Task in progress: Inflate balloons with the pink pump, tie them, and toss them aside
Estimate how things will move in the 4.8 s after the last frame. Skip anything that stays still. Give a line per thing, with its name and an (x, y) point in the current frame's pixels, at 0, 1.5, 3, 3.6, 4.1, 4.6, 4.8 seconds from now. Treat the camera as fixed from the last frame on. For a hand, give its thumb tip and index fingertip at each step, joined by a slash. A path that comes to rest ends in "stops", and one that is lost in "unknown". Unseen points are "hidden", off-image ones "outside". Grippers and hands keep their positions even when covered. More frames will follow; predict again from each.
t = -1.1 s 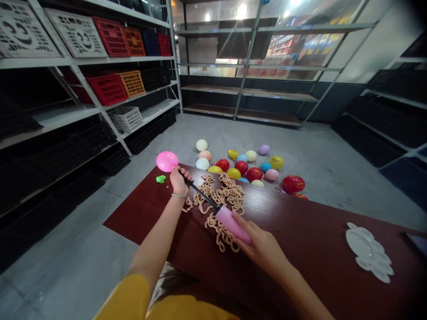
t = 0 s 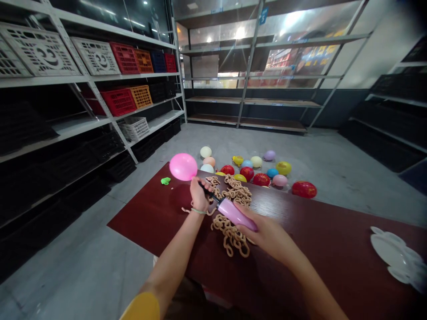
pink balloon: (183, 166) (153, 166) (170, 167) (185, 161) (178, 167) (179, 164) (176, 160)
pink hand pump: (233, 212) (226, 213) (241, 220) (232, 220) (232, 215) (244, 233) (245, 231)
left hand: (198, 175)/(199, 180) (173, 171)/(174, 175) (191, 175)/(191, 178) (202, 177)/(203, 181) (200, 178)/(201, 182) (197, 175)/(198, 180) (196, 176)/(197, 180)
right hand: (240, 225)/(236, 201) (235, 228)/(229, 204) (250, 238)/(240, 211) (239, 239)/(233, 214) (239, 229)/(232, 206) (257, 254)/(248, 224) (255, 250)/(246, 221)

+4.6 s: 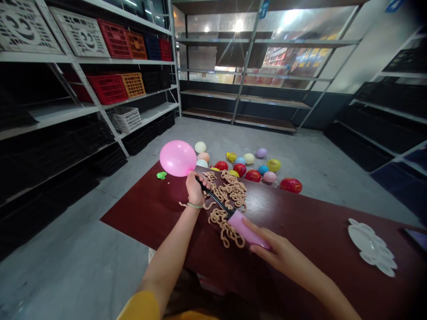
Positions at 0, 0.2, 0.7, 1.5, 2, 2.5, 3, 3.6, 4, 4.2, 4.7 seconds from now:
pink balloon: (178, 158) (175, 154) (181, 155) (182, 156) (175, 157) (176, 154) (181, 154) (177, 150) (182, 147) (170, 152) (178, 150)
pink hand pump: (242, 226) (242, 224) (229, 216) (225, 213) (231, 214) (237, 226) (222, 208) (242, 223) (224, 210) (236, 222) (223, 209)
right hand: (253, 245)/(245, 217) (252, 241)/(244, 214) (235, 233)/(230, 210) (231, 228)/(226, 206) (237, 227)/(231, 206) (247, 247)/(240, 223) (228, 222)/(222, 201) (251, 242)/(243, 215) (230, 228)/(223, 206) (246, 243)/(239, 218) (227, 222)/(224, 201)

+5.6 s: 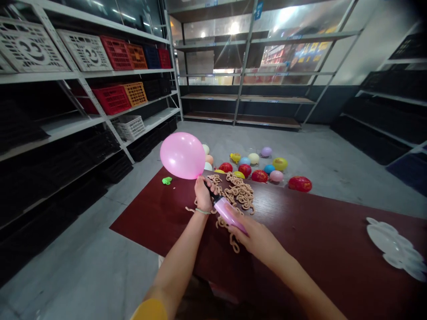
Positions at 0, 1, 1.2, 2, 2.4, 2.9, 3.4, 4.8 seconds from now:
pink balloon: (182, 156) (180, 152) (176, 158) (177, 155) (186, 137) (193, 144) (228, 152) (288, 168)
pink hand pump: (228, 213) (234, 224) (238, 229) (262, 231) (261, 200) (239, 197) (247, 209) (247, 209)
left hand: (203, 175)/(205, 179) (201, 174)/(203, 178) (200, 173)/(203, 178) (197, 173)/(197, 177) (200, 168)/(205, 172) (203, 180)/(206, 187) (221, 189)/(220, 196) (234, 199)/(230, 200)
right hand: (232, 226)/(227, 205) (249, 244)/(242, 219) (260, 251)/(251, 224) (261, 245)/(256, 218) (263, 211)/(260, 192) (243, 208)/(241, 193) (249, 202)/(241, 188) (251, 192)/(235, 184)

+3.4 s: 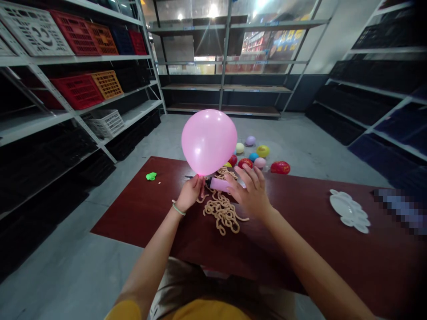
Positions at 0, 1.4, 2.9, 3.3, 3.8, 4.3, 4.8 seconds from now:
pink balloon: (209, 141) (262, 150) (224, 149) (222, 144) (205, 145) (190, 126) (216, 149)
beige string piece: hidden hidden (253, 210) (216, 189) (216, 191) (219, 195) (222, 190)
left hand: (205, 178)/(205, 185) (216, 185)/(213, 187) (194, 175)/(194, 178) (209, 175)/(209, 180) (198, 168)/(196, 175) (190, 168)/(189, 174) (188, 167)/(187, 173)
right hand: (232, 187)/(223, 175) (231, 177)/(216, 171) (245, 187)/(243, 188) (220, 189)/(220, 190) (226, 194)/(221, 192) (236, 201)/(235, 202) (246, 195)/(247, 200)

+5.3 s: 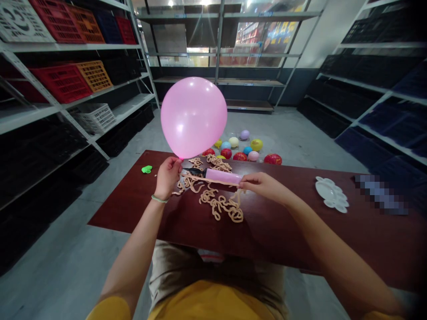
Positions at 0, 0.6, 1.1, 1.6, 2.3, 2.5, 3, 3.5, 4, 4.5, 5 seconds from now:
pink balloon: (193, 116) (203, 140) (197, 127) (244, 150) (251, 139) (245, 134) (228, 133) (255, 125) (249, 155) (266, 182) (260, 194)
beige string piece: (217, 181) (220, 179) (220, 180) (214, 113) (215, 151) (214, 153) (220, 164) (218, 165) (228, 159) (247, 147) (232, 160)
left hand: (181, 159)/(181, 164) (185, 160)/(184, 165) (194, 164)/(191, 169) (217, 169)/(214, 175) (214, 166)/(214, 168) (215, 166)/(216, 170) (214, 160)/(214, 166) (211, 159)/(212, 163) (228, 164)/(226, 172) (230, 159)/(234, 147) (229, 177)/(231, 180)
right hand: (239, 186)/(240, 192) (244, 183)/(245, 183) (243, 176)/(243, 177) (218, 79)/(221, 85) (224, 139)/(222, 144) (228, 143)/(225, 147) (226, 170)/(228, 170) (222, 172)/(223, 175) (234, 146)/(231, 151) (267, 131)/(259, 132) (244, 144)/(240, 144)

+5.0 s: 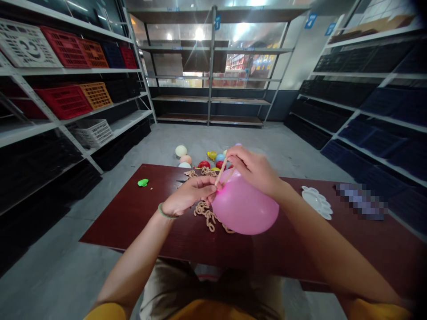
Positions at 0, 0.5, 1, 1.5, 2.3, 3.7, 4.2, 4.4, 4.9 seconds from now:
pink balloon: (245, 202) (232, 206) (245, 234) (234, 203) (226, 177) (218, 160) (213, 163) (212, 159) (212, 151)
beige string piece: (221, 172) (214, 174) (221, 194) (207, 180) (205, 189) (200, 178) (202, 178) (203, 176) (208, 174)
left hand: (219, 187)/(221, 190) (214, 186)/(213, 195) (215, 195)/(211, 209) (206, 176)/(206, 193) (206, 185)/(205, 189) (204, 177)/(203, 178) (204, 177)/(203, 178) (203, 174)/(201, 177) (206, 173)/(204, 175)
right hand: (230, 159)/(227, 159) (229, 173)/(219, 166) (199, 174)/(195, 172) (212, 176)/(215, 181) (212, 180)/(210, 184) (212, 175)/(207, 175) (213, 175)/(214, 179) (217, 173)/(215, 176) (228, 172)/(220, 169)

